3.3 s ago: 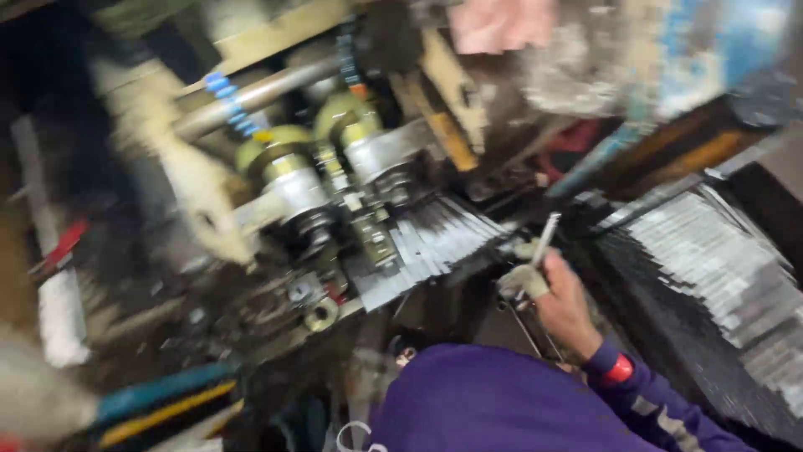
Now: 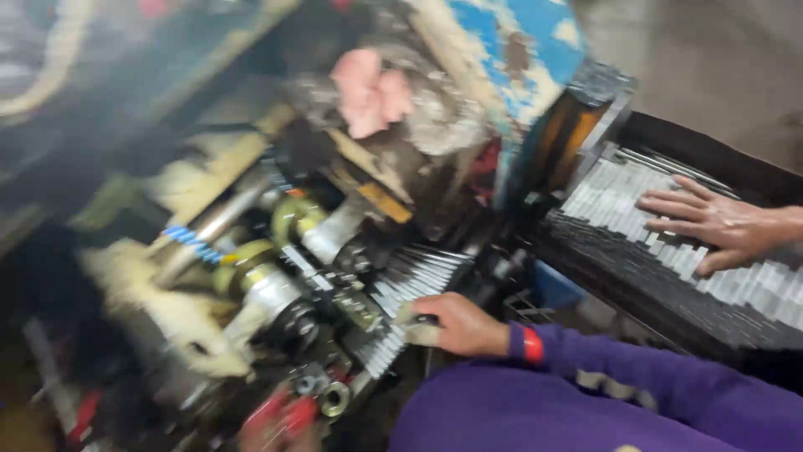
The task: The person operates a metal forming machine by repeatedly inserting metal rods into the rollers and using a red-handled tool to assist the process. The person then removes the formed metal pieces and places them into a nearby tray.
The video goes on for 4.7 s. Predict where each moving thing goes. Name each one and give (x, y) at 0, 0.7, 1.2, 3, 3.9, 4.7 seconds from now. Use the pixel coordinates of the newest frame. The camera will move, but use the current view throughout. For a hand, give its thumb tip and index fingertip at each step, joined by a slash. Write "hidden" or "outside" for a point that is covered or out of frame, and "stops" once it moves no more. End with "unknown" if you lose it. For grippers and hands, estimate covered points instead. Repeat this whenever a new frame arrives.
steel rod: (305, 266) (305, 266) (305, 266) (319, 277) (338, 339) (376, 326)
steel rod: hidden hidden hidden hidden (352, 292) (342, 273)
right hand: (404, 339)/(405, 330) (397, 375)/(399, 371) (388, 332)/(374, 316) (598, 231)/(580, 202) (362, 318)/(358, 289) (399, 331)/(394, 306)

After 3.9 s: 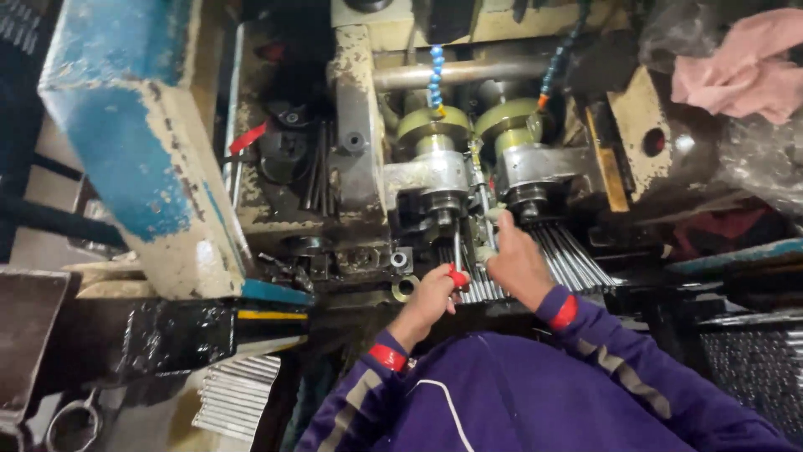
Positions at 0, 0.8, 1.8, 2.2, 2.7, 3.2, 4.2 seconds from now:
steel rod: (457, 251) (515, 273) hidden hidden hidden hidden hidden
steel rod: (487, 220) (495, 197) (495, 197) (485, 166) (482, 149) (482, 172) (482, 172)
left hand: (465, 275)/(467, 282) (443, 264)/(441, 252) (423, 254)/(414, 239) (429, 253)/(415, 232) (430, 255)/(417, 233) (432, 255)/(419, 231) (485, 287)/(479, 264)
right hand: (481, 250)/(495, 222) (508, 288)/(518, 263) (560, 268)/(570, 249) (491, 219)/(493, 195) (484, 195)/(488, 181) (503, 259)/(518, 251) (639, 297)/(659, 278)

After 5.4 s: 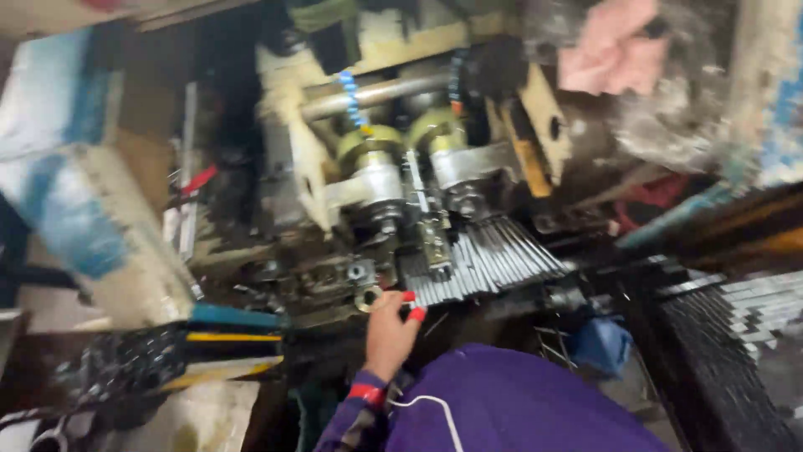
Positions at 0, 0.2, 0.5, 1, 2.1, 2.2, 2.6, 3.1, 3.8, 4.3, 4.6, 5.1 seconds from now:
small steel ring gauge: (358, 271) (358, 271) (358, 271) (358, 271) (433, 272) (431, 277) (402, 276) (375, 274) (375, 274) (375, 274) (375, 274) (402, 264)
steel rod: (418, 185) (418, 185) (433, 201) (423, 243) (454, 278) (450, 283) hidden hidden hidden hidden hidden hidden
steel rod: hidden hidden (550, 289) (446, 224) (435, 188) (435, 188) (435, 188) (435, 188) (435, 188) (441, 205) (422, 240) (466, 260)
steel rod: hidden hidden hidden hidden hidden hidden hidden hidden hidden (467, 248) (432, 184) (432, 176)
left hand: (419, 311)/(414, 302) (430, 299)/(424, 284) (448, 227)/(434, 228) (426, 274)/(434, 273) (436, 271)/(447, 267) (435, 279)/(445, 273) (382, 282)/(382, 272) (391, 280)/(388, 267) (431, 265)/(428, 259) (451, 229)/(442, 225) (426, 256)/(432, 259) (382, 270)/(382, 255)

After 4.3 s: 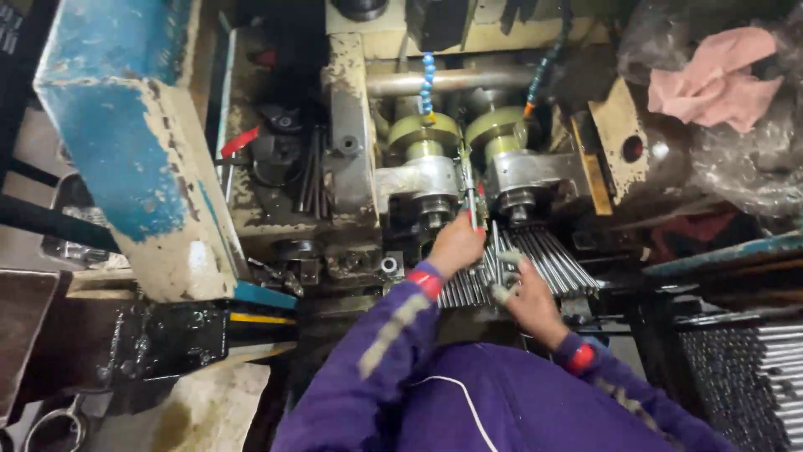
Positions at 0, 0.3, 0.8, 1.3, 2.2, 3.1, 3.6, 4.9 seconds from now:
small steel ring gauge: (389, 265) (389, 265) (425, 261) (470, 256) (393, 259) (393, 259) (393, 259) (470, 257)
steel rod: (472, 203) (451, 239) (499, 267) (489, 267) hidden hidden hidden hidden
steel rod: (497, 254) (469, 180) (466, 170) (466, 170) (466, 170) (463, 168) (463, 215) (494, 267)
steel rod: hidden hidden hidden hidden hidden (562, 279) (479, 201) (470, 161)
left hand: (480, 231)/(469, 225) (454, 258)/(459, 261) (399, 265)/(400, 248) (475, 254)/(482, 251) (422, 262)/(419, 248) (478, 216)/(461, 200) (469, 244)/(472, 243) (471, 260)/(485, 253)
right hand: (494, 290)/(502, 252) (473, 220)/(477, 192) (495, 250)/(485, 252) (502, 283)/(490, 269) outside (538, 302)/(545, 272) (483, 254)/(484, 220) (511, 279)/(504, 268)

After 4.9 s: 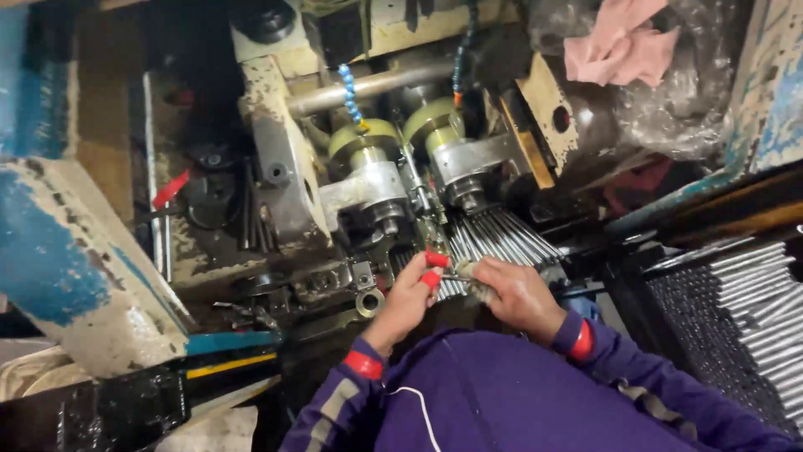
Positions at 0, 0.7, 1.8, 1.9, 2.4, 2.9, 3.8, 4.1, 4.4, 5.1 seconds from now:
small steel ring gauge: (435, 270) (356, 255) stops
steel rod: (417, 178) (417, 178) (412, 177) (410, 168) (406, 219) (455, 235) hidden hidden hidden hidden
steel rod: hidden hidden (497, 265) (475, 260) (419, 184) (416, 150) stops
left hand: (437, 272)/(449, 263) (372, 278)/(358, 264) (442, 209)/(421, 205) (437, 200)/(413, 193) (410, 250)/(420, 251) (376, 265)/(371, 254) (379, 253)/(375, 240) (371, 256)/(350, 231) (377, 257)/(373, 248) (403, 265)/(403, 258)
right hand: (478, 285)/(469, 276) (685, 257)/(683, 244) (492, 296)/(500, 264) (481, 284)/(481, 267) (428, 221)/(430, 190) (451, 226)/(444, 223) (527, 226)/(530, 213) (535, 233)/(541, 222) (732, 214)/(783, 201) (577, 264)/(573, 257)

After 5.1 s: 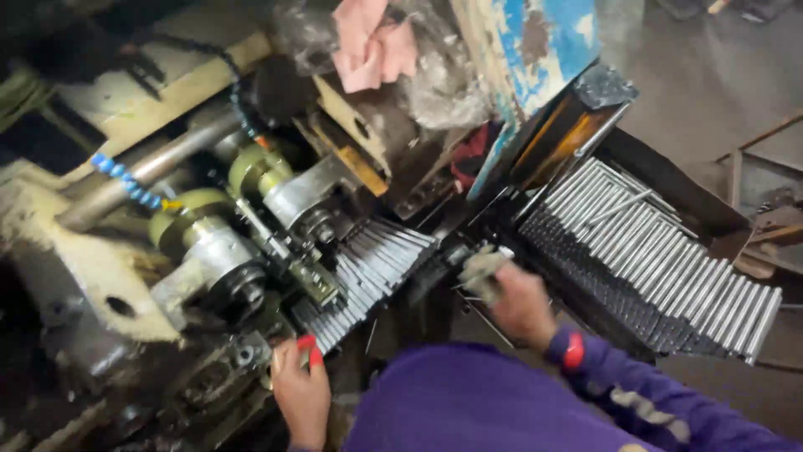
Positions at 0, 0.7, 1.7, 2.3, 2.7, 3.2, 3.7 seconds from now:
small steel ring gauge: (246, 357) (246, 357) (307, 345) (278, 346) stops
steel rod: (263, 230) (304, 250) (345, 336) hidden hidden hidden hidden
steel rod: hidden (339, 264) (286, 230) stops
left hand: (313, 351)/(311, 342) (331, 269)/(334, 269) (322, 333)/(322, 325) (281, 348)/(285, 336) (283, 344)/(255, 328) (332, 339)/(329, 322) (308, 278)/(290, 260)
right hand: (474, 281)/(467, 276) (363, 305)/(351, 266) (380, 329)/(357, 322) (407, 281)/(402, 273) (458, 252)/(445, 234) (660, 182)/(660, 189) (428, 295)/(422, 274)

